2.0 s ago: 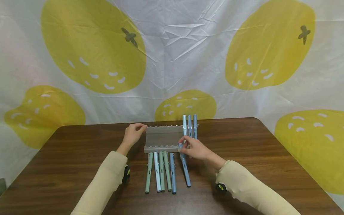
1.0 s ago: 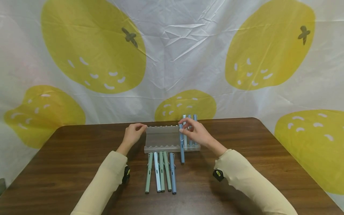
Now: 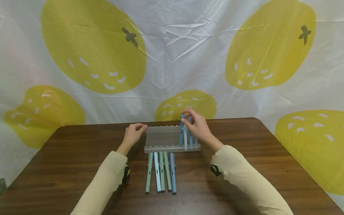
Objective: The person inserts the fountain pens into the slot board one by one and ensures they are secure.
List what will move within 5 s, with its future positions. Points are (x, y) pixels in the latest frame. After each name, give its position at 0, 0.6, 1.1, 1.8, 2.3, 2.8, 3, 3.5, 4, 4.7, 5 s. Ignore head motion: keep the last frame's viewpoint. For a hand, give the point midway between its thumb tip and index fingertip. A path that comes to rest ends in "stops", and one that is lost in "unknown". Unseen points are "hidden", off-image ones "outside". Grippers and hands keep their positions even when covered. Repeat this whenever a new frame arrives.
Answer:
right hand: (183, 116) (182, 119) (181, 120) (180, 120) (180, 120) (182, 120) (182, 124) (182, 141) (182, 149) (175, 153) (175, 155)

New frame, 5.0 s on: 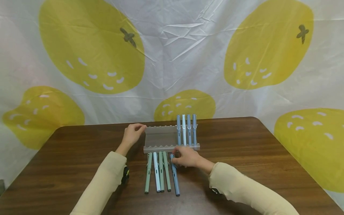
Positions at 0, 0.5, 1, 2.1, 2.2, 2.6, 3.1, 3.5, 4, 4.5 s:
blue fountain pen: (175, 175) (181, 176) (182, 176) (183, 164) (182, 161) (181, 153) (179, 144) (177, 134) (176, 129) (175, 132)
right hand: (174, 154) (178, 156) (175, 159) (178, 143) (178, 141) (178, 134) (177, 126) (177, 117) (178, 115) (175, 120)

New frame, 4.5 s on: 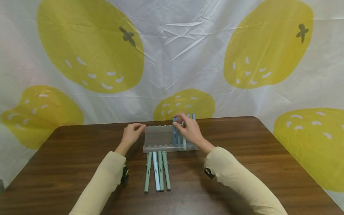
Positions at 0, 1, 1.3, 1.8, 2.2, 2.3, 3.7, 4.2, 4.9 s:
green fountain pen: (166, 171) (166, 171) (166, 171) (166, 171) (166, 171) (166, 171) (166, 171) (166, 171) (174, 173)
right hand: (175, 119) (174, 120) (174, 119) (174, 119) (175, 119) (175, 119) (173, 151) (169, 153) (171, 154)

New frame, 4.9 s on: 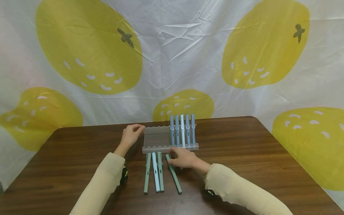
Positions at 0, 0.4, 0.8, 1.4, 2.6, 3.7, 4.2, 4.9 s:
green fountain pen: (174, 174) (176, 176) (176, 176) (178, 176) (177, 157) (171, 130) (169, 131) (168, 132)
right hand: (170, 155) (173, 156) (170, 158) (170, 158) (172, 137) (173, 115) (170, 119) (169, 119)

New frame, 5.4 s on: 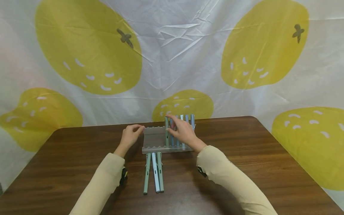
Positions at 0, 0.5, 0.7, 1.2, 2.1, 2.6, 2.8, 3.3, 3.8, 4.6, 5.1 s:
green fountain pen: (160, 172) (160, 172) (160, 172) (160, 172) (160, 172) (160, 172) (160, 172) (160, 172) (160, 172) (172, 173) (174, 174)
right hand: (168, 121) (169, 121) (168, 120) (168, 120) (169, 123) (172, 140) (173, 145) (172, 153) (164, 153) (169, 155) (170, 154)

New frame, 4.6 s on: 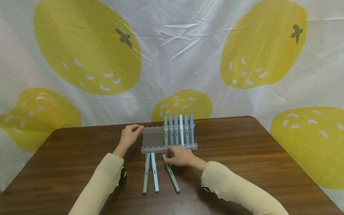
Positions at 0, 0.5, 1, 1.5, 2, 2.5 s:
green fountain pen: (171, 173) (173, 174) (173, 175) (177, 175) (172, 164) hidden
right hand: (168, 155) (169, 154) (166, 159) (166, 158) (165, 144) unknown

